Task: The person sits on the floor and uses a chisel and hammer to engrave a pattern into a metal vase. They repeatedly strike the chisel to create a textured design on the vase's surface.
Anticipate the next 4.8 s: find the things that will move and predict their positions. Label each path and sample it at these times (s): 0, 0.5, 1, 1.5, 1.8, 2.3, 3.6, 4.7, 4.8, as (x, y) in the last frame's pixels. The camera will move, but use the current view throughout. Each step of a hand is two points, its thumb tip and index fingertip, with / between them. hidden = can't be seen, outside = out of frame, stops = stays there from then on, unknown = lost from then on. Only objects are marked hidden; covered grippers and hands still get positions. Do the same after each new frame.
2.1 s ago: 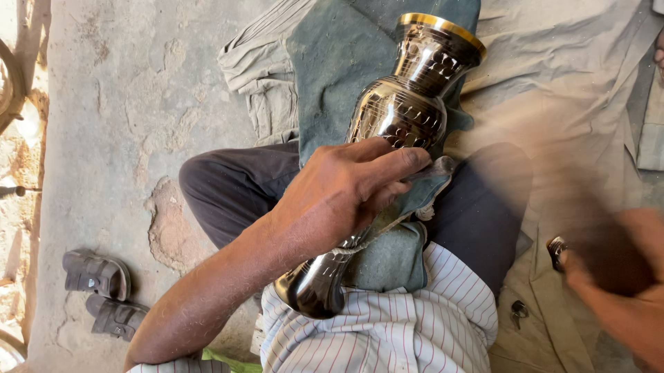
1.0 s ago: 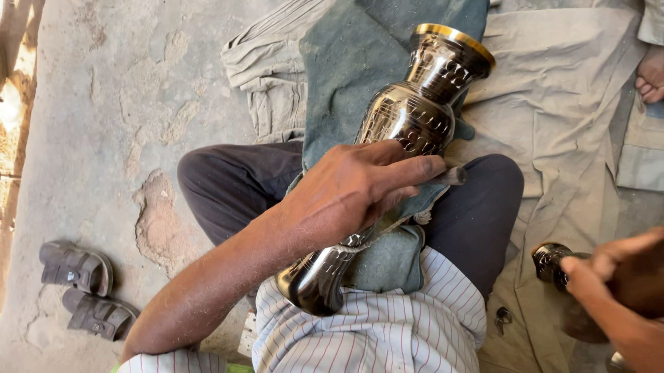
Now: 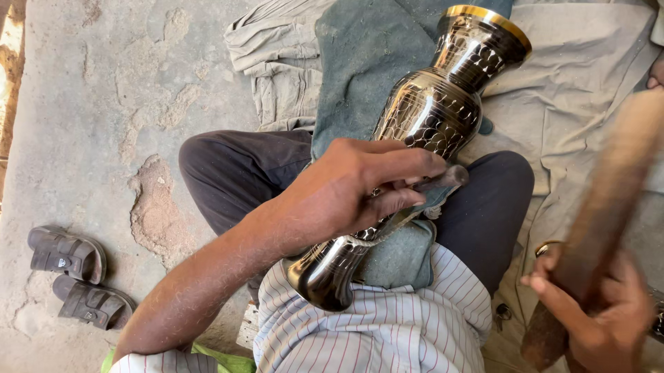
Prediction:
small metal chisel: (436, 181) (446, 183) (445, 184) (444, 184) (448, 184) (452, 185) (414, 155) (423, 160) (426, 160)
wooden mallet stick: (597, 228) (625, 216) (580, 231) (581, 229) (596, 218) (599, 221) outside (649, 158) (644, 150)
left hand: (425, 202)/(444, 168) (426, 202)/(454, 166) (431, 202)/(458, 169) (435, 201)/(462, 169) (434, 200)/(464, 166) (431, 200)/(465, 165) (415, 182)/(421, 147) stops
right hand: (537, 281)/(563, 249) (586, 266)/(602, 257) (603, 273)/(623, 249) (607, 274)/(631, 246) (609, 272)/(636, 252) (617, 273)/(643, 272) (646, 262)/outside unknown

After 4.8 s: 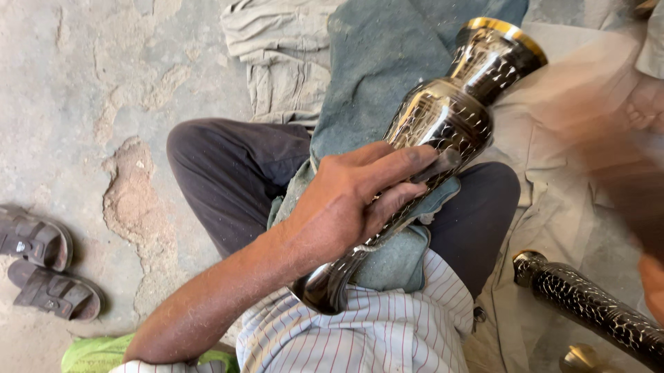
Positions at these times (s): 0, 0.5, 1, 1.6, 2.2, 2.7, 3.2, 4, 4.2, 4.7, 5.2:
wooden mallet stick: (617, 171) (581, 174) (658, 192) (585, 189) (660, 253) (655, 263) (649, 272) (661, 285) outside (590, 184) (591, 179)
left hand: (419, 190)/(430, 153) (421, 191)/(434, 156) (420, 192)/(435, 156) (423, 192)/(438, 155) (425, 193)/(442, 155) (426, 191)/(444, 153) (425, 193)/(442, 150) (427, 192)/(444, 152) stops
right hand: (624, 249)/(643, 243) (623, 245)/(639, 243) (623, 247)/(636, 248) (627, 246)/(638, 251) (631, 249)/(641, 257) (631, 246)/(642, 259) (631, 239)/(643, 256) (630, 232)/(651, 256) (633, 230)/(655, 257) (640, 231)/(651, 250) (641, 231)/(653, 242)

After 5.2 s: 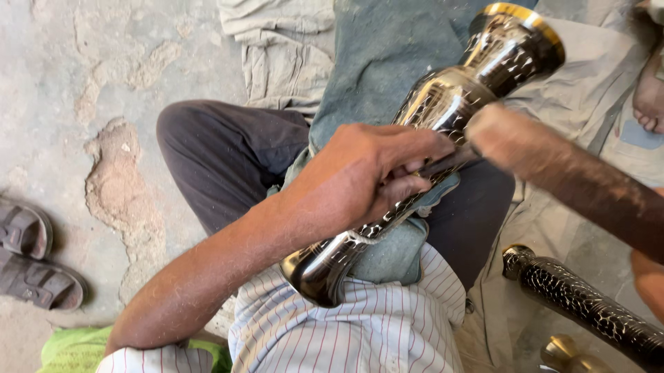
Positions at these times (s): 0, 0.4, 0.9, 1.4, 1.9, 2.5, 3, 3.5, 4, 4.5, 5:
engraved metal vase with gold rim: (425, 148) (425, 148) (425, 148) (425, 148) (407, 162) (408, 150) (393, 145) (414, 140) stops
small metal chisel: (446, 163) (449, 164) (443, 162) (311, 171) (284, 185) (289, 239) (261, 217) (328, 214) (403, 194) (409, 195) (366, 144)
wooden mallet stick: (581, 176) (651, 269) outside (507, 227) hidden hidden hidden (490, 145) (503, 264) (517, 281) (486, 290)
left hand: (431, 187)/(451, 149) (429, 188)/(449, 147) (429, 186)/(448, 148) (331, 197)/(323, 169) (304, 195)/(291, 174) (318, 241)/(304, 224) (291, 230)/(278, 212) (352, 230)/(355, 209) (383, 206)/(408, 182) (374, 205)/(413, 181) (378, 172)/(374, 149)
right hand: (626, 229)/(636, 239) (633, 233)/(646, 239) (623, 232)/(635, 230) (474, 245)/(503, 222) (366, 269)/(378, 226) (351, 281)/(353, 242) (420, 151)/(449, 132) (480, 136)/(540, 125) (507, 255)/(516, 254) (466, 274)/(488, 266) (453, 279)/(459, 278)

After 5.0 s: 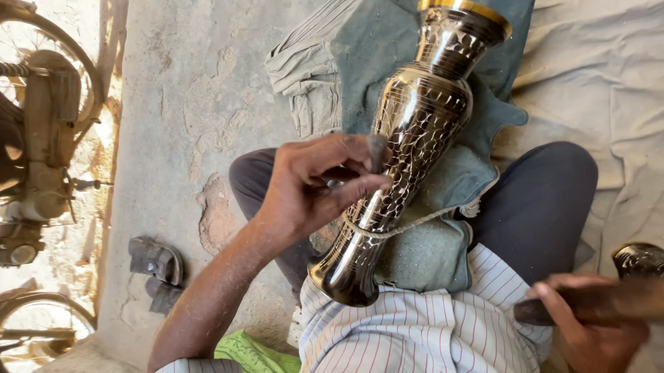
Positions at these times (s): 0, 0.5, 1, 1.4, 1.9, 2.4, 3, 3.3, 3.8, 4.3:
small metal chisel: (373, 157) (460, 194) (467, 201) (468, 204) (469, 205) (466, 189) (448, 170) (444, 175) (457, 174) (458, 177)
wooden mallet stick: (597, 304) (645, 303) (637, 259) (646, 297) (570, 264) (619, 267) outside (593, 201) outside (639, 212)
left hand: (389, 181)/(384, 161) (431, 205)/(465, 175) (429, 184)/(485, 183) (443, 186)/(486, 180) (444, 191)/(481, 183) (438, 203)/(474, 172) (428, 193)/(450, 155) (428, 192)/(450, 156) (431, 196)/(460, 157) (434, 196)/(462, 161)
right hand: (546, 291)/(555, 290) (574, 294)/(600, 279) (545, 310)/(573, 290) (545, 304)/(578, 289) (542, 307)/(571, 297) (547, 284)/(564, 277) (602, 263)/(632, 241) (631, 246)/(662, 210) (636, 254)/(661, 213) (624, 250)/(645, 226)

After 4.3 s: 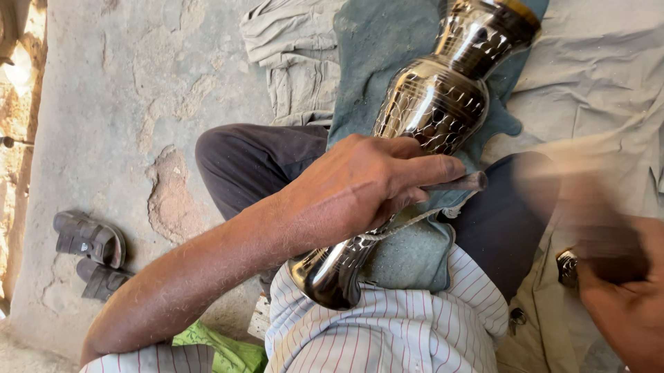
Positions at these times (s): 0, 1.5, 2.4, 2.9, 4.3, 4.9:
small metal chisel: (456, 183) (450, 177) (428, 148) (392, 150) (398, 139) (400, 136)
wooden mallet stick: (586, 223) (572, 202) (555, 233) (642, 204) (512, 139) (630, 102)
left hand: (429, 200)/(462, 167) (426, 196)/(463, 162) (425, 176)/(440, 141) (415, 167)/(407, 145) (402, 158)/(403, 122) (405, 156)/(404, 122)
right hand: (570, 255)/(590, 236) (594, 264)/(603, 224) (514, 270)/(534, 236) (566, 261)/(582, 248) (594, 214)/(607, 177) (610, 188)/(633, 146)

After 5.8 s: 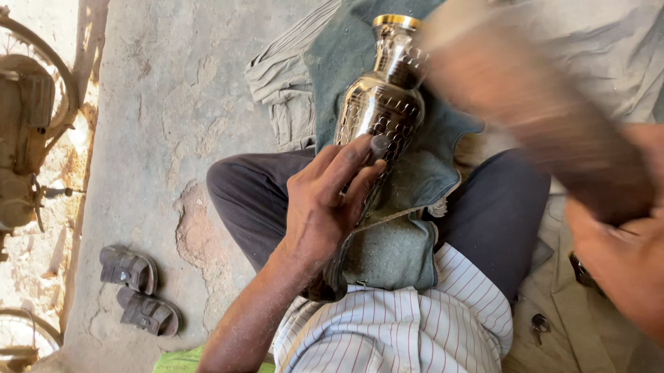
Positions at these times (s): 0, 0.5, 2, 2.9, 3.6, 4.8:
small metal chisel: (376, 150) (380, 149) (388, 153) (395, 155) (382, 156) (282, 174)
wooden mallet stick: (545, 119) (634, 123) (563, 111) (629, 128) (642, 213) (423, 246)
left hand: (379, 168)/(373, 137) (379, 169)/(376, 140) (382, 173)/(385, 140) (384, 174)/(392, 140) (383, 177)/(384, 150) (308, 189)/(294, 181)
right hand: (575, 209)/(576, 160) (573, 202)/(574, 164) (545, 190)/(557, 164) (565, 206)/(576, 178) (578, 215)/(588, 222) (450, 275)/(452, 254)

